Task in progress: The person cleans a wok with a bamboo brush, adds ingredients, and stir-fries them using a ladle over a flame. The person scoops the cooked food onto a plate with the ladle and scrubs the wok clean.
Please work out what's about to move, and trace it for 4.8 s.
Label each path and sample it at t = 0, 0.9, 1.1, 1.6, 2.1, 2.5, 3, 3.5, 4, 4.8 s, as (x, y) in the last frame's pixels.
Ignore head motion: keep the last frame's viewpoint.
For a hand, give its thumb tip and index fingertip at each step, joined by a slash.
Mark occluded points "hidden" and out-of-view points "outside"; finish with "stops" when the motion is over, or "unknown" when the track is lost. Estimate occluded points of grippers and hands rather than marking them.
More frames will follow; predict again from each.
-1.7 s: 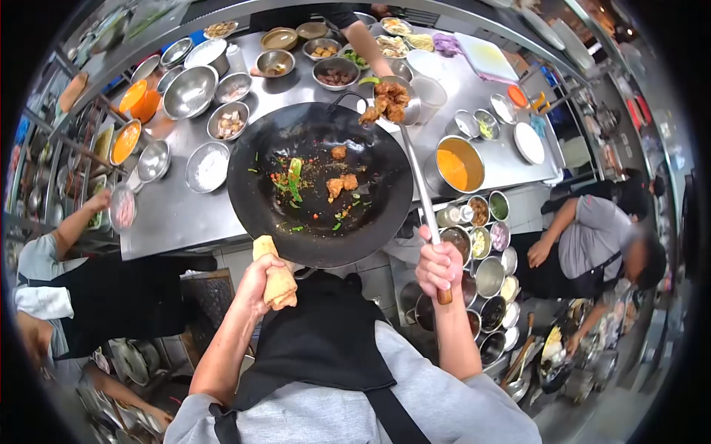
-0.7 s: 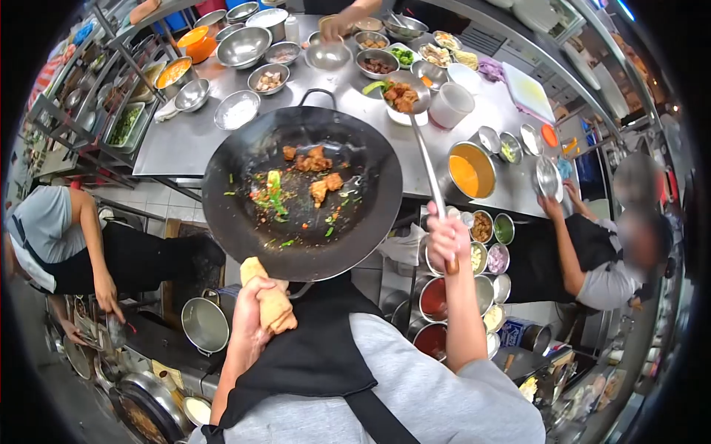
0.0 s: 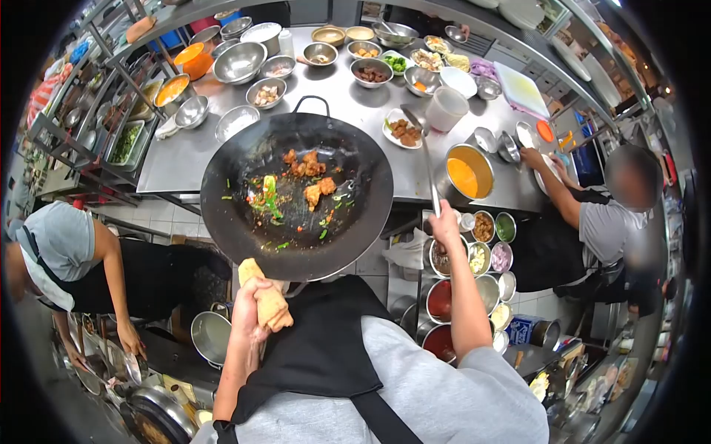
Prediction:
black wok: (297, 195) (328, 205) (329, 212) (317, 206) (318, 207) (327, 206) (334, 199) (314, 129) (308, 119) (303, 105)
long steel ladle with wooden grip: (429, 161) (324, 259) (344, 242) (427, 172) (435, 203) (365, 277) (352, 229) (410, 163) (391, 157) (351, 142)
folded orange cloth: (268, 296) (293, 278) (287, 293) (282, 294) (292, 287) (304, 279) (285, 268) (264, 185) (253, 166) (236, 160)
left hand: (266, 283)/(271, 284) (294, 266)/(298, 265) (290, 279)/(296, 281) (284, 281)/(289, 277) (293, 273)/(296, 272) (304, 267)/(300, 262) (291, 260)/(293, 257) (268, 173)/(273, 174) (258, 156)/(264, 157) (242, 151)/(249, 144)
right hand: (432, 217)/(438, 204) (375, 299)/(350, 306) (399, 293)/(370, 298) (426, 212)/(425, 206) (448, 253)/(437, 246) (397, 319)/(377, 315) (394, 281)/(370, 282) (402, 204)/(408, 201) (388, 206)/(384, 203) (333, 190)/(335, 186)

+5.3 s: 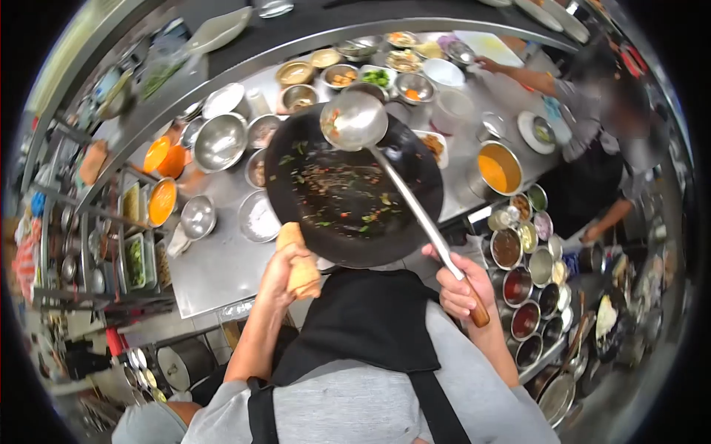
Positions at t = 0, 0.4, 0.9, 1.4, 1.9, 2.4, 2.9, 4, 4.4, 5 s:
black wok: (353, 184) (324, 182) (417, 190) (523, 396) outside outside stops
long steel ladle with wooden grip: (404, 193) (448, 192) (494, 237) outside outside outside outside outside (483, 435) (481, 433)
folded orange cloth: (299, 263) (281, 264) (351, 263) (516, 403) outside outside hidden outside outside outside
left hand: (304, 250)/(310, 253) (282, 251)/(286, 249) (364, 259)/(361, 250) (522, 407)/(518, 403) outside outside unknown
right hand: (456, 256)/(429, 251) (449, 251)/(459, 241) (475, 321)/(476, 311) outside outside outside outside outside (451, 426)/(448, 421) (391, 421)/(391, 420)

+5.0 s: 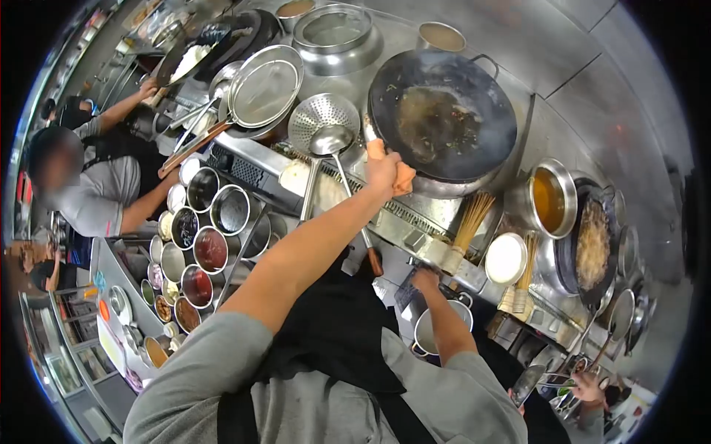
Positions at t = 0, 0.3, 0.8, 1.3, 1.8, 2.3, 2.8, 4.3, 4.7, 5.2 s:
long steel ladle with wooden grip: (349, 194) (345, 183) (355, 44) (368, 13) (354, 36) (359, 50) (398, 168) (336, 188) stops
folded orange cloth: (393, 171) (355, 185) (240, 173) (208, 146) (177, 120) (295, 198) (319, 189) (309, 228) (348, 202) (404, 160)
bamboo wok brush: (468, 231) (468, 231) (468, 231) (468, 231) (468, 231) (468, 231) (468, 231) (413, 99) (449, 97) (483, 90)
left hand: (396, 159)/(391, 151) (364, 173)/(361, 171) (243, 169)/(260, 153) (59, 182)/(63, 169) (164, 131)/(195, 123) (305, 195)/(310, 200) (326, 163)/(359, 174) (305, 216)/(332, 211) (360, 203)/(355, 180) (397, 172)/(400, 154)
right hand: (417, 280)/(419, 273) (367, 247)/(365, 248) (351, 63)/(357, 66) (364, 12)/(352, 12) (329, 48)/(333, 51) (342, 61)/(338, 58) (381, 205)/(379, 203) (422, 106)/(426, 106) (446, 103)/(450, 105) (475, 96)/(478, 98)

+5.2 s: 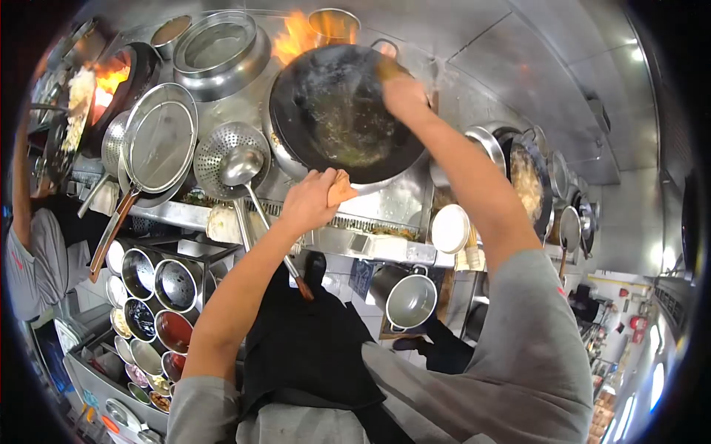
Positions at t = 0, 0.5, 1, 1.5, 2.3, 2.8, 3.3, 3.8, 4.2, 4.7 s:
black wok: (349, 113) (351, 112) (350, 114) (350, 114) (351, 106) (351, 114) (351, 131) (390, 105) (429, 106) (338, 119)
folded orange cloth: (340, 190) (340, 190) (282, 283) (322, 208) (322, 181) (326, 185) (308, 206) (375, 158) (415, 176) (304, 196)
bamboo wok brush: (393, 78) (366, 92) (359, 94) (390, 99) (327, 120) (340, 100) (419, 197) (396, 178) (396, 164) (412, 210)
left hand: (336, 204)/(333, 184) (341, 201)/(333, 182) (285, 275)/(289, 262) (309, 175)/(318, 192) (328, 176)/(315, 171) (326, 180)/(314, 171) (314, 198)/(303, 177) (396, 161)/(355, 121) (418, 196)/(400, 169) (305, 188)/(286, 177)
right hand: (392, 92)/(394, 93) (379, 107)/(380, 105) (372, 113)/(374, 110) (394, 111)/(397, 109) (339, 147)/(340, 140) (355, 122)/(359, 119) (453, 234)/(443, 221) (425, 238)/(437, 205) (413, 214)/(422, 182) (404, 244)/(412, 231)

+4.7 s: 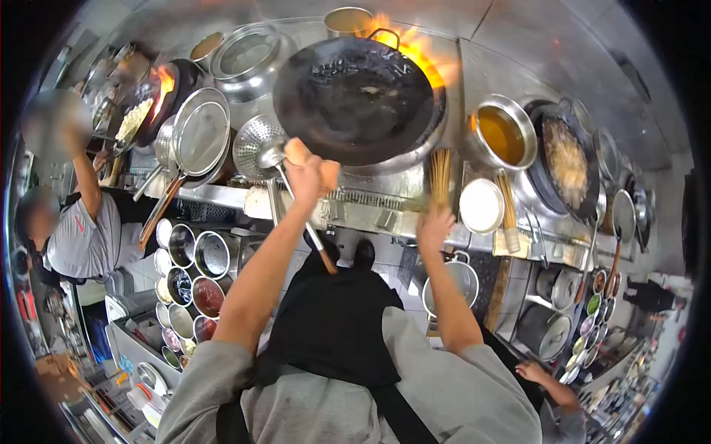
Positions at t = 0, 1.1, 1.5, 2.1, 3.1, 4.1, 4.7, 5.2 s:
black wok: (353, 101) (369, 93) stops
long steel ladle with wooden grip: (298, 202) (256, 64) (283, 20) (262, 59) (303, 198) stops
folded orange cloth: (315, 166) (109, 234) (140, 224) (183, 212) (281, 289) (325, 222) (337, 157) (336, 153)
bamboo wok brush: (440, 186) (442, 182) (442, 182) (442, 182) (442, 182) (437, 180) (448, 109) (403, 120)
left hand: (314, 158)/(300, 151) (95, 241)/(129, 218) (50, 271)/(57, 277) (175, 205)/(200, 192) (244, 271)/(268, 249) (323, 192)/(344, 197) (335, 137)/(332, 148) (342, 144)/(338, 150)
right hand: (423, 216)/(430, 201) (243, 66)/(234, 71) (256, 20)/(252, 21) (244, 69)/(243, 71) (341, 258)/(344, 256) (414, 197)/(429, 179) (423, 132)/(425, 122) (406, 122)/(398, 107)

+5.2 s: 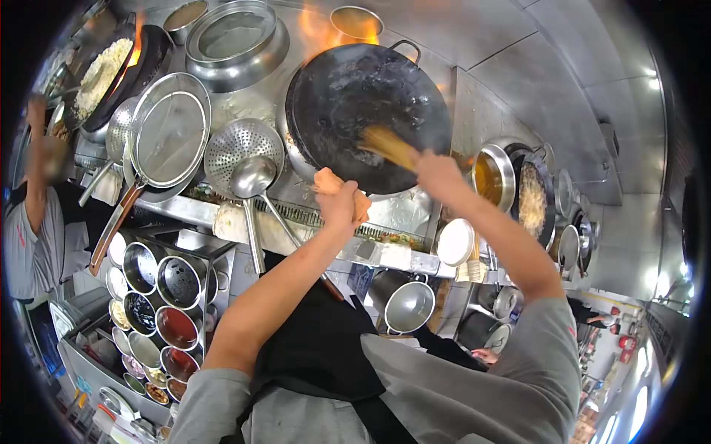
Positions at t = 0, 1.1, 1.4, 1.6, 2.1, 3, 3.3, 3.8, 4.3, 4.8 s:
black wok: (372, 118) (375, 125) (373, 122) (375, 121) (379, 124) (405, 175) (464, 173) (480, 197) (399, 145) (350, 245)
folded orange cloth: (344, 193) (348, 198) (346, 196) (345, 197) (347, 198) (331, 223) (404, 188) (378, 214) (333, 197) (270, 350)
bamboo wok brush: (396, 150) (377, 110) (382, 106) (356, 137) (353, 127) (451, 215) (432, 217) (435, 205) (437, 241) (408, 320)
left hand: (354, 186)/(346, 189) (353, 191)/(343, 186) (353, 190)/(339, 183) (355, 192)/(340, 180) (353, 190)/(341, 185) (346, 222)/(324, 198) (420, 199)/(384, 165) (389, 231)/(367, 204) (336, 189)/(325, 181) (252, 354)/(247, 331)
right hand: (423, 173)/(416, 155) (389, 136)/(394, 133) (396, 129)/(394, 120) (379, 161)/(378, 149) (373, 155)/(372, 149) (455, 254)/(458, 229) (429, 249)/(439, 220) (424, 228)/(437, 209) (415, 259)/(436, 243) (288, 352)/(282, 338)

